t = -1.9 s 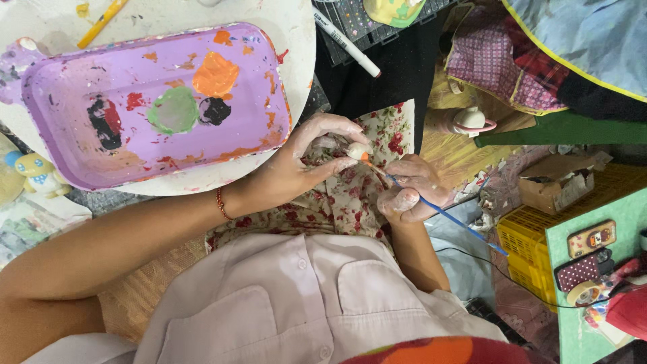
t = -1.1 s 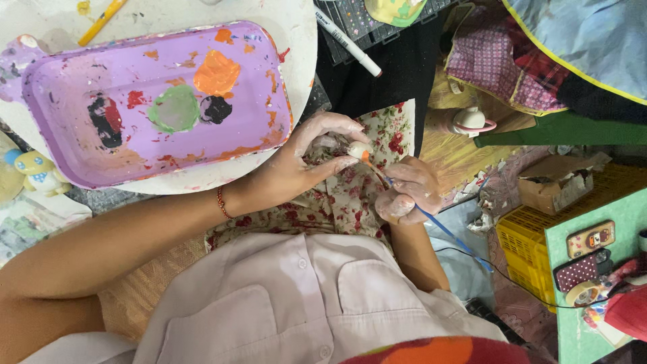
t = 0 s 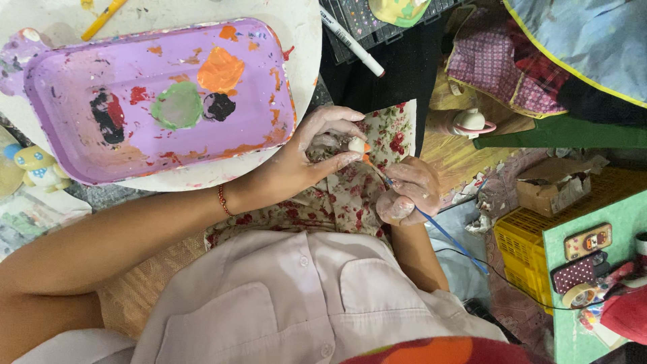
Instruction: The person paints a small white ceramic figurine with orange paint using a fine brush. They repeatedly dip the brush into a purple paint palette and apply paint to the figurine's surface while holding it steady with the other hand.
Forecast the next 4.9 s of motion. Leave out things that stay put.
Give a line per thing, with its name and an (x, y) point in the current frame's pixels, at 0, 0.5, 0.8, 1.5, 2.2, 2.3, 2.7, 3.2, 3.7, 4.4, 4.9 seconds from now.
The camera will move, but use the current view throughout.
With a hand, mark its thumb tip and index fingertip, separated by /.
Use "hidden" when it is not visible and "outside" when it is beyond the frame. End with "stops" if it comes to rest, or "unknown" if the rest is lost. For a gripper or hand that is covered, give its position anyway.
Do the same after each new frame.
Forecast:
fine blue paintbrush: (426, 215) (427, 216) (449, 161) (446, 185) (436, 197) (436, 197) (440, 201) (437, 204) (436, 203) (453, 189) (459, 186)
right hand: (402, 199)/(400, 185) (404, 197)/(400, 185) (430, 161)/(422, 160) (417, 182)/(417, 173) (402, 184)/(392, 179) (403, 183)/(394, 178) (412, 190)/(415, 180) (406, 190)/(398, 185) (403, 191)/(399, 181) (418, 187)/(430, 175) (434, 180)/(431, 172)

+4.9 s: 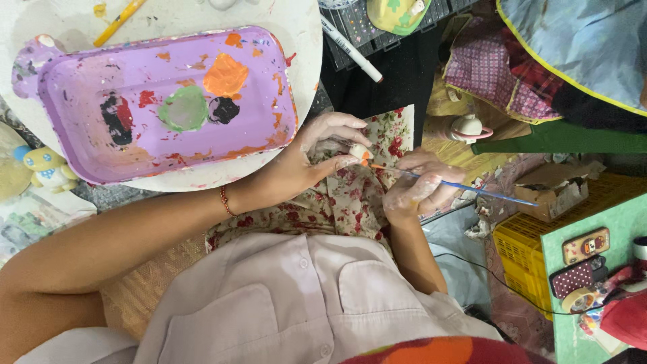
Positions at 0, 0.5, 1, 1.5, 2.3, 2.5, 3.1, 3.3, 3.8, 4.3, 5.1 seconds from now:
small white ceramic figurine: (361, 154) (377, 181) outside outside (123, 27) (176, 73) (215, 119) (212, 129) (216, 142) (210, 147) (231, 167)
fine blue paintbrush: (454, 185) (516, 159) (418, 46) (317, 38) outside (533, 113) (499, 194) (538, 203) (520, 125) (557, 105) (488, 57)
left hand: (353, 161)/(361, 125) (373, 193)/(386, 163) outside outside unknown
right hand: (430, 179)/(426, 172) (515, 150)/(509, 137) (364, 47)/(375, 46) (273, 54)/(284, 47) outside (514, 135)/(497, 67) (435, 200)/(430, 126) (469, 192)/(450, 117) (525, 142)/(492, 93) (550, 104)/(482, 87) (509, 56)/(444, 54)

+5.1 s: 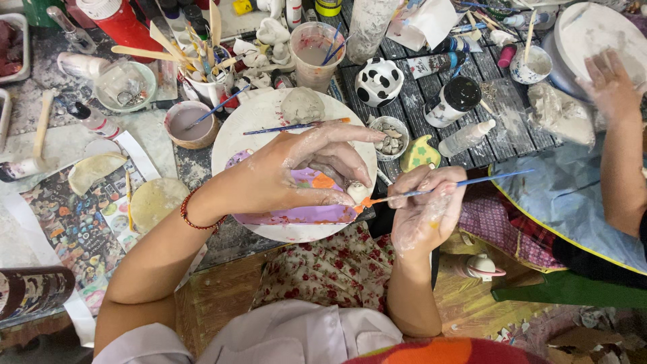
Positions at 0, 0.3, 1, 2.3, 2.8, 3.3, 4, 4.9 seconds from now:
small white ceramic figurine: (358, 194) (358, 195) (357, 197) (356, 193) (356, 193) (356, 193) (356, 195) (314, 141)
fine blue paintbrush: (448, 186) (454, 192) (463, 201) (464, 222) (462, 215) (458, 206) (451, 194) (357, 172)
left hand: (343, 205)/(379, 133) (345, 211)/(380, 134) (344, 217)/(379, 140) (343, 215)/(379, 139) (341, 211)/(383, 137) (343, 217)/(381, 139) (343, 216)/(382, 142) (312, 152)/(339, 102)
right hand: (454, 186)/(431, 184) (456, 191)/(434, 192) (448, 201)/(438, 197) (425, 217)/(429, 206) (426, 212)/(426, 202) (426, 205)/(423, 201) (430, 192)/(425, 192) (337, 177)/(344, 172)

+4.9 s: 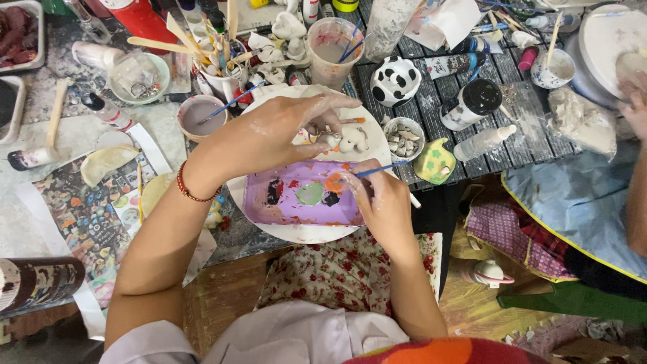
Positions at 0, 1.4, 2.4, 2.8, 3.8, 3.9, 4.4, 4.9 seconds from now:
small white ceramic figurine: (330, 140) (359, 186) (358, 186) (357, 185) (358, 187) stops
fine blue paintbrush: (372, 172) (458, 217) (459, 200) (459, 202) (456, 221) (455, 221) (457, 223) (461, 221)
left hand: (327, 151)/(358, 98) (341, 198)/(391, 140) (336, 199)/(391, 143) (340, 199)/(389, 141) (343, 205)/(392, 142) (343, 203)/(392, 142) (344, 205)/(390, 146) (350, 210)/(395, 147)
right hand: (351, 177)/(358, 172) (430, 212)/(445, 204) (447, 194)/(449, 190) (444, 194)/(446, 193) (437, 219)/(439, 207) (429, 219)/(436, 207) (423, 217)/(434, 207) (429, 213)/(439, 205)

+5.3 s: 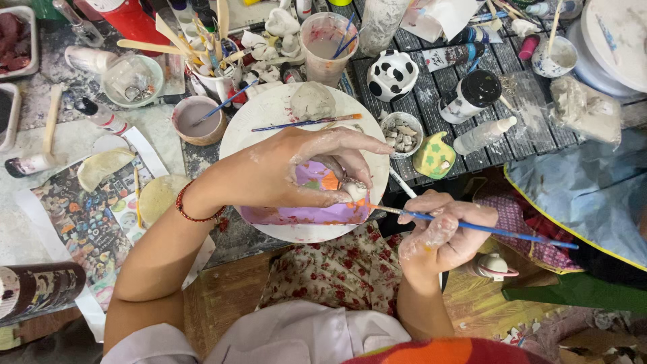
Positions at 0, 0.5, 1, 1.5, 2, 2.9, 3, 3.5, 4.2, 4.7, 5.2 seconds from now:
small white ceramic figurine: (355, 192) (356, 186) (358, 182) (358, 183) (358, 182) (358, 180) (358, 180) (355, 180) (357, 178) (356, 180) (362, 181)
fine blue paintbrush: (468, 225) (472, 236) (462, 253) (458, 256) (455, 266) (448, 270) (450, 270) (445, 260) (442, 267) (449, 264) (468, 230)
left hand: (336, 207)/(387, 149) (345, 199)/(385, 138) (349, 192)/(383, 124) (348, 193)/(382, 124) (346, 191)/(382, 122) (347, 187)/(382, 118) (346, 187)/(381, 119) (341, 186)/(378, 121) (345, 186)/(381, 120) (344, 186)/(380, 120) (347, 180)/(382, 112)
right hand: (443, 219)/(449, 211) (458, 231)/(463, 217) (438, 246)/(453, 231) (436, 241)/(435, 226) (423, 231)/(441, 218) (424, 249)/(437, 240) (425, 249)/(444, 240) (423, 247)/(443, 238) (405, 243)/(413, 228) (425, 246)/(429, 232) (460, 227)/(466, 215)

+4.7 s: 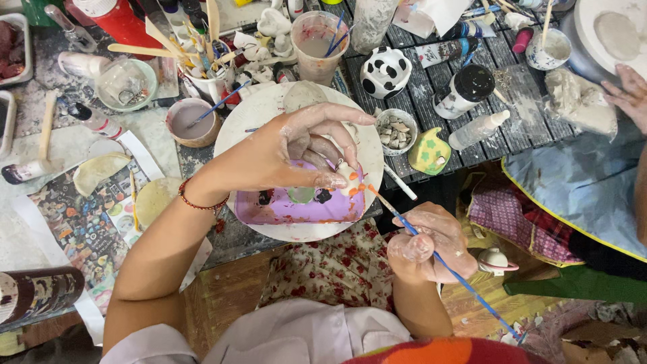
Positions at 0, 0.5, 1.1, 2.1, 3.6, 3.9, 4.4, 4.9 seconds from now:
fine blue paintbrush: (444, 263) (462, 229) (459, 218) (456, 215) (451, 219) (456, 223) (452, 226) (450, 226)
right hand: (420, 245)/(425, 231) (454, 225)/(461, 213) (449, 207)/(456, 204) (446, 210)/(454, 203) (437, 205)/(449, 204) (444, 210)/(456, 209) (439, 214)/(451, 212) (437, 213)/(449, 213)

